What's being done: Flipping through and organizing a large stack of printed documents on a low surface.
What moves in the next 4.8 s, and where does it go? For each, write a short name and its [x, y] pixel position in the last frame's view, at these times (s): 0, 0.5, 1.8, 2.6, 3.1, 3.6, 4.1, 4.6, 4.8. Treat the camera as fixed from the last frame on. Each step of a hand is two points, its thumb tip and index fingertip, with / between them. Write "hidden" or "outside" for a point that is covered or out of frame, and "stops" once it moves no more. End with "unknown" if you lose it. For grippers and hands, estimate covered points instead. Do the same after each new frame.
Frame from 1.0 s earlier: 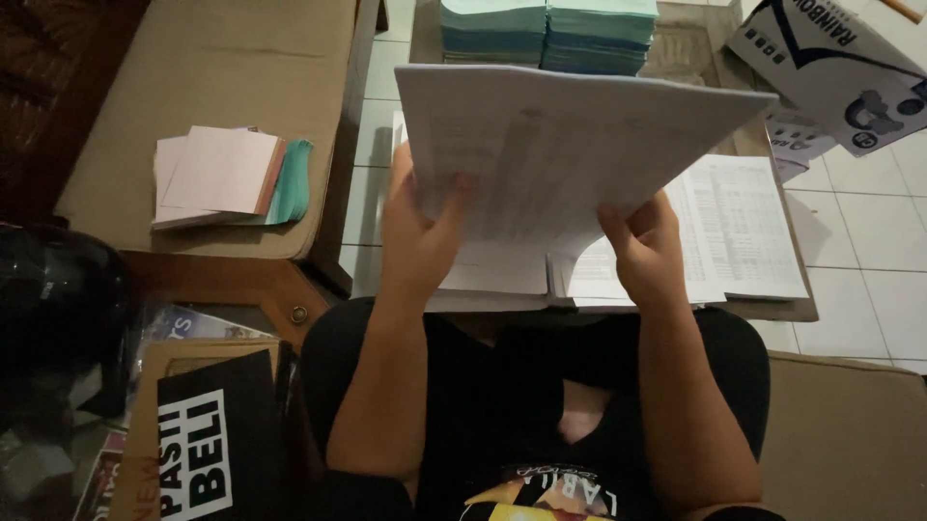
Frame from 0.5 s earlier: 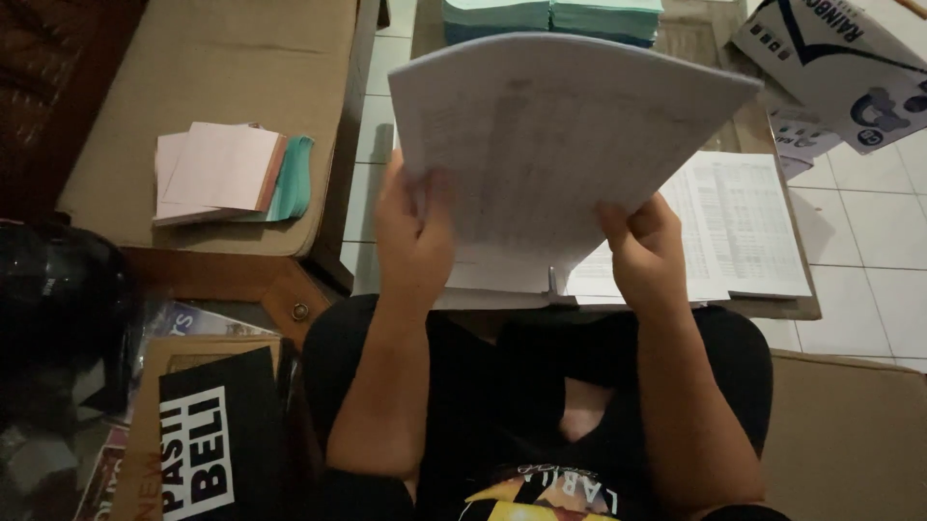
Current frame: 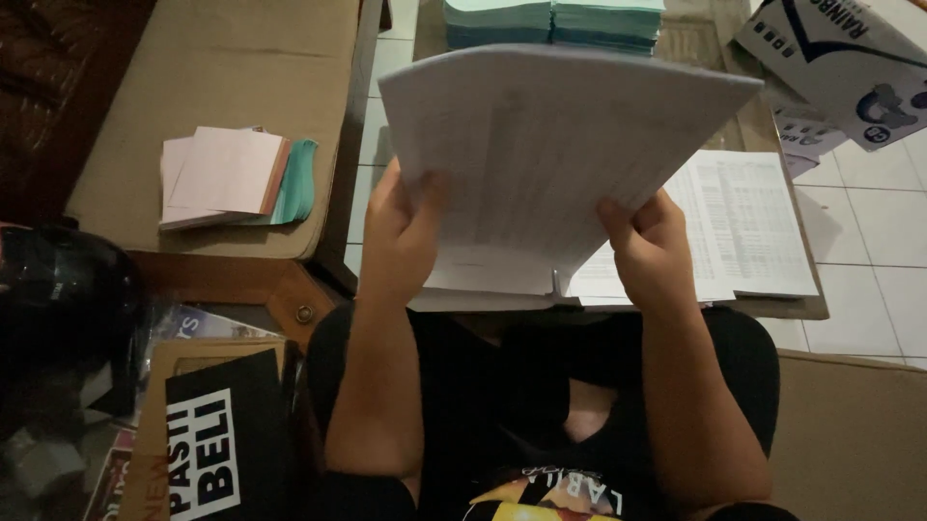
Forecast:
stack of white printed spreadsheet pages: [524, 177] [517, 183] [524, 155] [518, 178] [512, 182] [510, 183] [517, 182] [525, 143] [531, 119]
left hand: [437, 172]/[460, 150] [432, 174]/[440, 151] [456, 188]/[461, 183] [446, 173]/[444, 142] [443, 181]/[438, 145] [440, 182]/[445, 157] [437, 182]/[440, 155] [434, 165]/[438, 140] [454, 176]/[449, 164]
right hand: [601, 197]/[601, 157] [590, 205]/[587, 173] [563, 221]/[572, 184] [709, 129]/[898, 74] [681, 134]/outside [674, 118]/[701, 25] [687, 76]/[896, 17] [591, 188]/[591, 161] [567, 214]/[574, 183]

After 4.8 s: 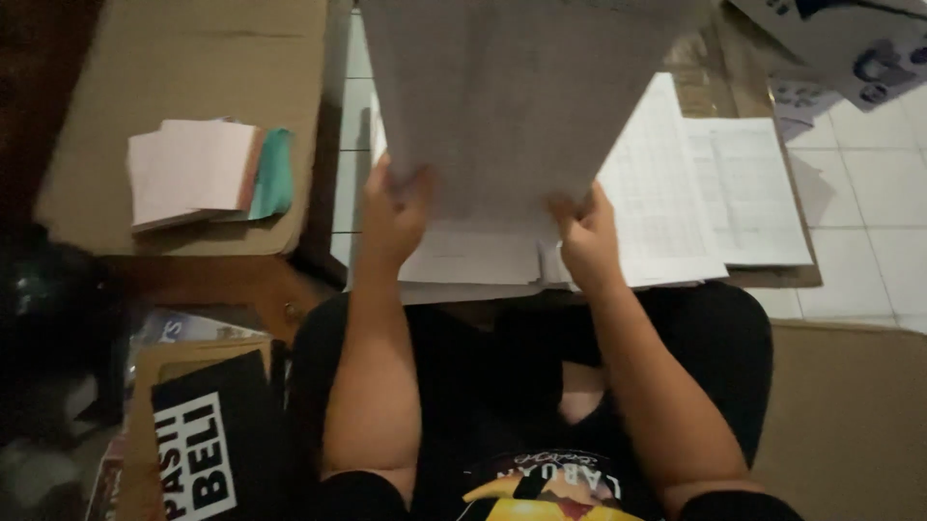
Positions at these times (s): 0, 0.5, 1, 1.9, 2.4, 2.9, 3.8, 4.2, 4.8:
stack of white printed spreadsheet pages: [510, 98] [819, 207] [878, 213] [753, 176] [749, 177] [753, 176] [747, 176] stops
left hand: [430, 164]/[425, 151] [698, 269]/[701, 237] [716, 229]/[717, 225] [707, 215]/[685, 211] [709, 214]/[687, 210] [710, 217]/[691, 210] [725, 231]/[684, 211] [677, 220]/[699, 228] [686, 227]/[678, 220]
right hand: [553, 197]/[559, 164] [857, 284]/[841, 262] [915, 263]/[917, 251] [791, 212]/[784, 201] [791, 212]/[782, 203] [811, 210]/[806, 206] [810, 221]/[803, 206] [814, 231]/[806, 214] [788, 257]/[807, 230]

